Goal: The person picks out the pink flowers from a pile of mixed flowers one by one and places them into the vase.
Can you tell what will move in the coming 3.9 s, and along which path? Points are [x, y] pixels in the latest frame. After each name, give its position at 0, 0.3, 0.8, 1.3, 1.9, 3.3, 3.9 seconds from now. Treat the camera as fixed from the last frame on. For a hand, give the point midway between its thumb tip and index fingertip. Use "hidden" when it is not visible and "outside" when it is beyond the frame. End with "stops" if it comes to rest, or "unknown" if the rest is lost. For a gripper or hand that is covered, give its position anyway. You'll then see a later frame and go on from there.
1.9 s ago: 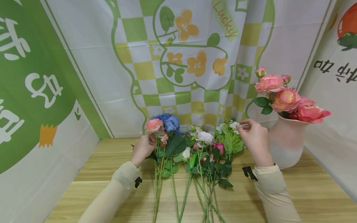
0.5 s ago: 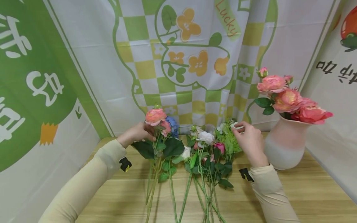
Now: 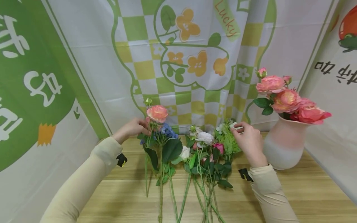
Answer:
coral pink peony spray with bud: [156, 118] [152, 109] [150, 103] [149, 102] [145, 101] [172, 111] [178, 118]
left hand: [146, 132] [144, 125] [147, 113] [148, 110] [151, 110] [175, 117] [183, 120]
right hand: [227, 127] [225, 128] [224, 128] [222, 128] [218, 127] [200, 126] [194, 130]

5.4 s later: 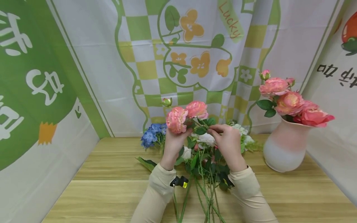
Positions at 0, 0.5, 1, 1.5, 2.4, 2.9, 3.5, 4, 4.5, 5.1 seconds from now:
coral pink peony spray with bud: [187, 116] [200, 112] [212, 106] [221, 99] [224, 90] [225, 83] [228, 73] [240, 70] [250, 74] [254, 75]
left hand: [184, 122] [172, 126] [160, 131] [148, 136] [131, 144] [126, 147] [126, 149] [121, 151] stops
right hand: [202, 128] [214, 124] [227, 119] [235, 111] [241, 98] [241, 90] [245, 82] [253, 82] [260, 85] [265, 87]

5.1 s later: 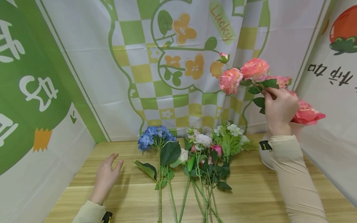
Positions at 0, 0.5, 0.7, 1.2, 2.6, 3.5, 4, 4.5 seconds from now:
coral pink peony spray with bud: [247, 76] [252, 76] [255, 74] [258, 80] [261, 91] [258, 86] [256, 91] [257, 93]
right hand: [258, 87] [263, 90] [265, 89] [266, 96] [267, 103] [268, 101] [268, 106] [270, 109]

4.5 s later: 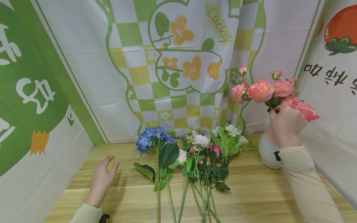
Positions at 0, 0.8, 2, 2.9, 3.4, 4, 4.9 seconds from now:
light pink long-stemmed rose: [191, 149] [191, 149] [191, 149] [191, 149] [191, 149] [196, 147] [202, 144]
left hand: [113, 157] [109, 161] [131, 150] [158, 146] [177, 149] [200, 162] [192, 157]
right hand: [267, 109] [268, 112] [242, 120] [230, 131] [230, 131] [226, 133] [225, 133]

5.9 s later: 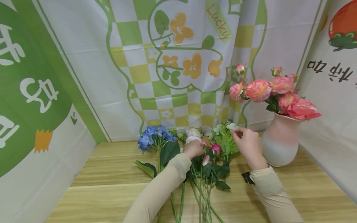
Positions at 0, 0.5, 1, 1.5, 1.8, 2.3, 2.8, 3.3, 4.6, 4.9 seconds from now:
light pink long-stemmed rose: [205, 143] [206, 141] [205, 132] [199, 125] [199, 118] [195, 112] [186, 106] [164, 97] [163, 113] [163, 114]
left hand: [197, 151] [197, 150] [193, 143] [195, 136] [194, 132] [191, 126] [186, 120] [171, 111] [172, 121] [173, 122]
right hand: [226, 132] [225, 133] [224, 133] [224, 133] [224, 134] [223, 134] [221, 132] [212, 127] [188, 132] [188, 133]

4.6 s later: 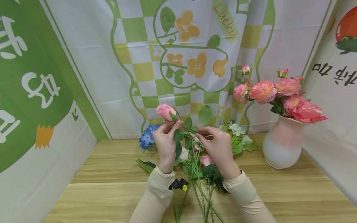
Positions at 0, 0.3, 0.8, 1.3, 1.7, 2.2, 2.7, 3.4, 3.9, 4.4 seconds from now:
light pink long-stemmed rose: [166, 112] [167, 113] [172, 116] [173, 116] [175, 115] [187, 108] [206, 95] [216, 85] [215, 80] [215, 72]
left hand: [176, 120] [177, 121] [181, 122] [182, 122] [184, 123] [171, 129] [158, 134] [140, 140] [130, 148] [117, 152]
right hand: [192, 132] [191, 133] [194, 131] [195, 131] [197, 130] [208, 127] [221, 119] [235, 106] [237, 99] [238, 90]

